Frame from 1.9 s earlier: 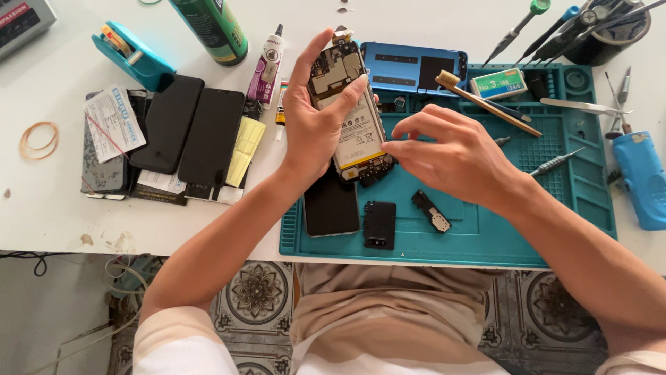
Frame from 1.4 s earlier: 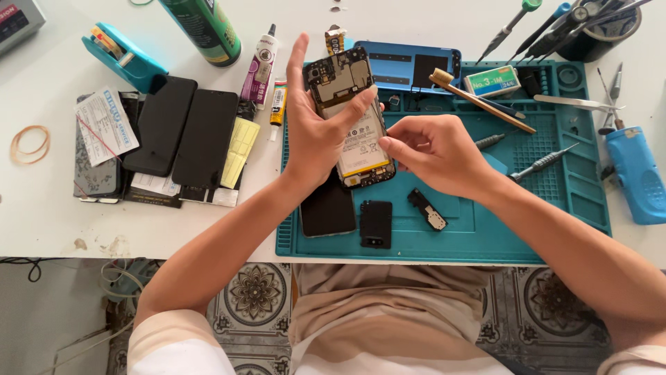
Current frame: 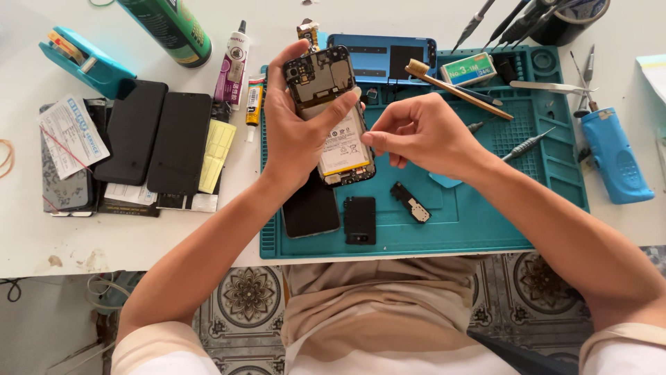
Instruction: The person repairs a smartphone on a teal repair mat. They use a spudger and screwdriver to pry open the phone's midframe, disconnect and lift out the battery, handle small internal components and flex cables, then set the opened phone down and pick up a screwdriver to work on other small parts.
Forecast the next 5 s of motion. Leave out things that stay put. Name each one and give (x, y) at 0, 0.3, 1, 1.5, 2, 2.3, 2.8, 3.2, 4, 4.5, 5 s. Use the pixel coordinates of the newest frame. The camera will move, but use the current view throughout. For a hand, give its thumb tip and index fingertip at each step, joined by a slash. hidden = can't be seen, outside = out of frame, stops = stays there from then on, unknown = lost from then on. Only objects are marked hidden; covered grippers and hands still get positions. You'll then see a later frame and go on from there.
opened smartphone with exposed battery: (331, 116) (327, 112) (327, 113) (327, 113) (327, 113) (325, 112) (323, 112) (323, 114) (350, 125) (387, 151) (388, 186)
left hand: (353, 96)/(310, 43) (349, 94)/(307, 46) (349, 94)/(307, 47) (351, 95)/(311, 49) (342, 89)/(310, 50) (339, 86)/(309, 52) (339, 86)/(309, 56) (341, 89)/(310, 58) (347, 97)/(334, 66) (344, 175)/(334, 75) (348, 155)/(354, 144)
right hand: (368, 138)/(372, 145) (376, 138)/(375, 142) (372, 146)/(372, 148) (372, 146)/(375, 149) (374, 142)/(378, 145) (376, 144)/(377, 145) (375, 146)/(378, 145) (370, 149)/(373, 145) (381, 112)/(386, 122) (388, 117)/(383, 123) (378, 151)/(372, 154)

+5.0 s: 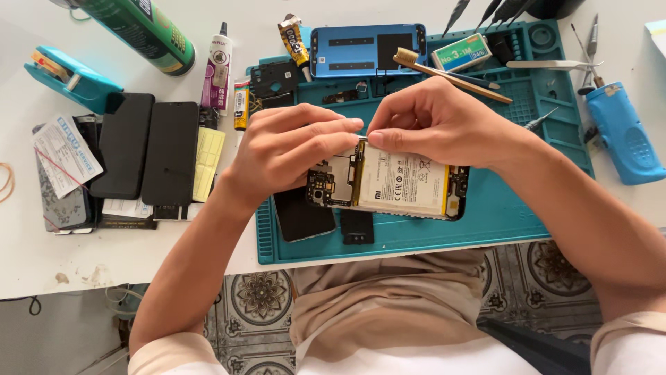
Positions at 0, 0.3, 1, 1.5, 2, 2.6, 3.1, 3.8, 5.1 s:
left hand: (343, 150)/(347, 139) (348, 154)/(347, 135) (350, 158)/(347, 137) (348, 154)/(348, 138) (335, 150)/(350, 138) (342, 152)/(351, 135) (344, 159)/(345, 143) (346, 155)/(347, 138) (349, 137)/(345, 131)
right hand: (374, 143)/(369, 146) (374, 144)/(369, 145) (374, 147)/(368, 149) (373, 142)/(367, 143) (376, 143)/(372, 143) (376, 145)/(372, 143) (374, 146)/(368, 144) (370, 144)/(363, 145) (376, 129)/(369, 129)

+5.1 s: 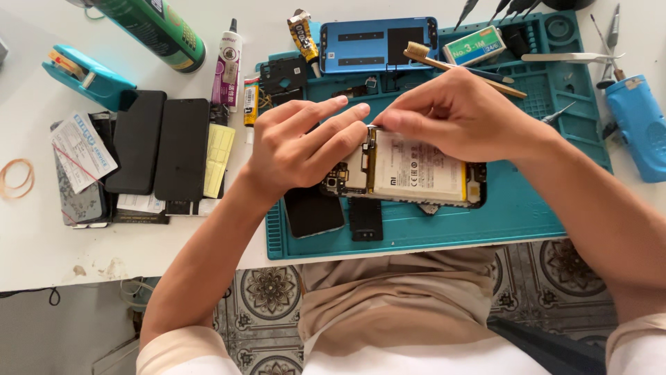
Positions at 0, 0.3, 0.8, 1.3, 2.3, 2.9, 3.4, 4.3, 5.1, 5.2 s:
opened smartphone with exposed battery: (403, 166) (387, 152) (385, 149) (386, 147) (383, 139) (381, 138) (381, 136) (377, 166) (387, 173) (388, 176)
left hand: (360, 132)/(355, 126) (346, 119)/(341, 115) (344, 117)/(343, 114) (339, 115)/(336, 112) (340, 110)/(342, 110) (338, 109)/(332, 106) (342, 113)/(357, 102) (344, 131)/(340, 132) (351, 135)/(353, 137) (353, 139)/(357, 141)
right hand: (387, 124)/(380, 124) (404, 195)/(371, 107) (402, 191)/(365, 98) (404, 185)/(356, 113) (398, 179)/(368, 82) (393, 176)/(369, 114) (394, 177)/(385, 110) (385, 149)/(370, 137) (397, 135)/(384, 137) (397, 141)/(385, 143)

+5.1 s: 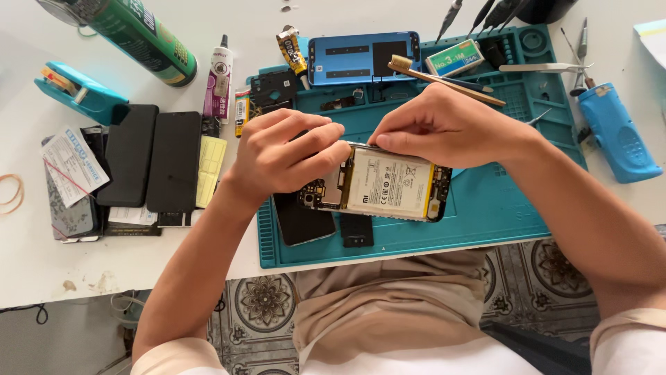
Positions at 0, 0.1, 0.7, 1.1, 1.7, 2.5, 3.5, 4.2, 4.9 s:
opened smartphone with exposed battery: (376, 181) (376, 184) (377, 197) (377, 198) (375, 198) (375, 203) (354, 193) (349, 186) (343, 181)
left hand: (339, 146)/(341, 147) (341, 150)/(345, 151) (344, 159)/(348, 165) (343, 160)/(362, 165) (344, 164)/(358, 161) (344, 168)/(366, 168) (328, 152)/(343, 154) (326, 143)/(340, 144) (318, 139)/(331, 134)
right hand: (384, 144)/(372, 146) (384, 150)/(373, 152) (390, 167)/(377, 167) (390, 168)/(376, 167) (389, 167)/(378, 168) (387, 172)/(380, 175) (403, 176)/(358, 157) (419, 174)/(353, 151) (418, 174)/(350, 147)

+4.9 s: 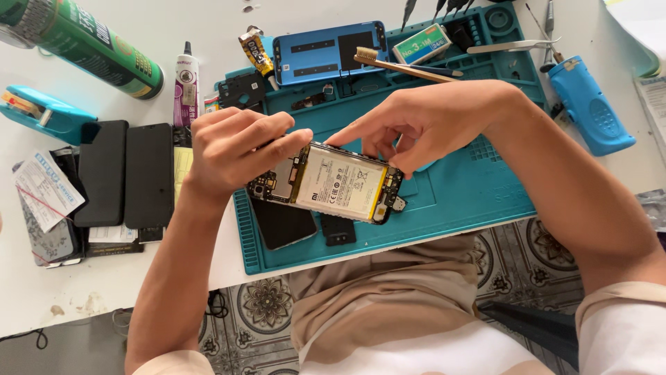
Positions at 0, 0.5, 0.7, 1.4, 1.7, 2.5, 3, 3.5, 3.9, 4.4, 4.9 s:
opened smartphone with exposed battery: (325, 179) (321, 174) (313, 166) (299, 136) (297, 122) (321, 104) (359, 139) (356, 116) (364, 140) (366, 144) (369, 142)
left hand: (295, 139)/(306, 133) (291, 134)/(302, 128) (283, 124)/(291, 117) (261, 100)/(263, 87) (254, 95)/(255, 77) (266, 66)/(295, 64) (306, 99)/(338, 107) (318, 128)/(314, 92) (327, 160)/(296, 142) (314, 154)/(296, 151) (317, 156)/(304, 155)
right hand: (400, 164)/(328, 144) (396, 157)/(333, 142) (391, 149)/(334, 133) (375, 104)/(331, 93) (364, 80)/(338, 77) (370, 79)/(361, 24) (358, 90)/(356, 51) (357, 151)/(329, 50) (376, 179)/(307, 101) (379, 182)/(305, 106) (381, 182)/(309, 107)

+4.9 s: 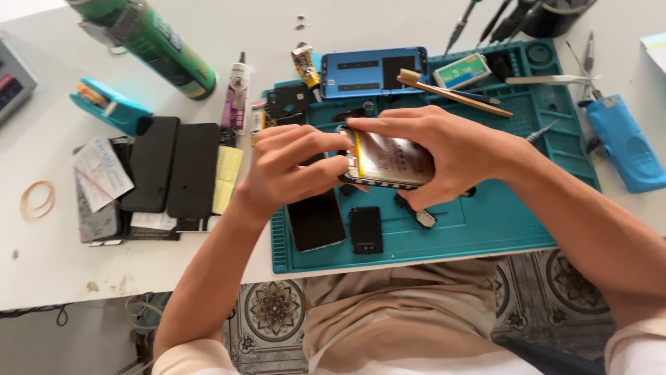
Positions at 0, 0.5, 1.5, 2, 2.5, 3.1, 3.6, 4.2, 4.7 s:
opened smartphone with exposed battery: (403, 158) (408, 158) (393, 155) (395, 151) (396, 150) (392, 150) (395, 152) (399, 156) (399, 157)
left hand: (350, 167)/(339, 165) (360, 170)/(352, 164) (363, 185)/(333, 168) (367, 182)/(339, 165) (370, 181)/(342, 160) (368, 182)/(344, 162) (368, 183)/(349, 163) (368, 173)/(354, 167) (366, 179)/(355, 170)
right hand: (410, 199)/(347, 121) (417, 196)/(353, 118) (382, 201)/(356, 176) (386, 185)/(359, 183) (388, 186)/(360, 179) (397, 186)/(358, 180) (397, 185)/(362, 178) (393, 189)/(366, 172) (384, 195)/(365, 160)

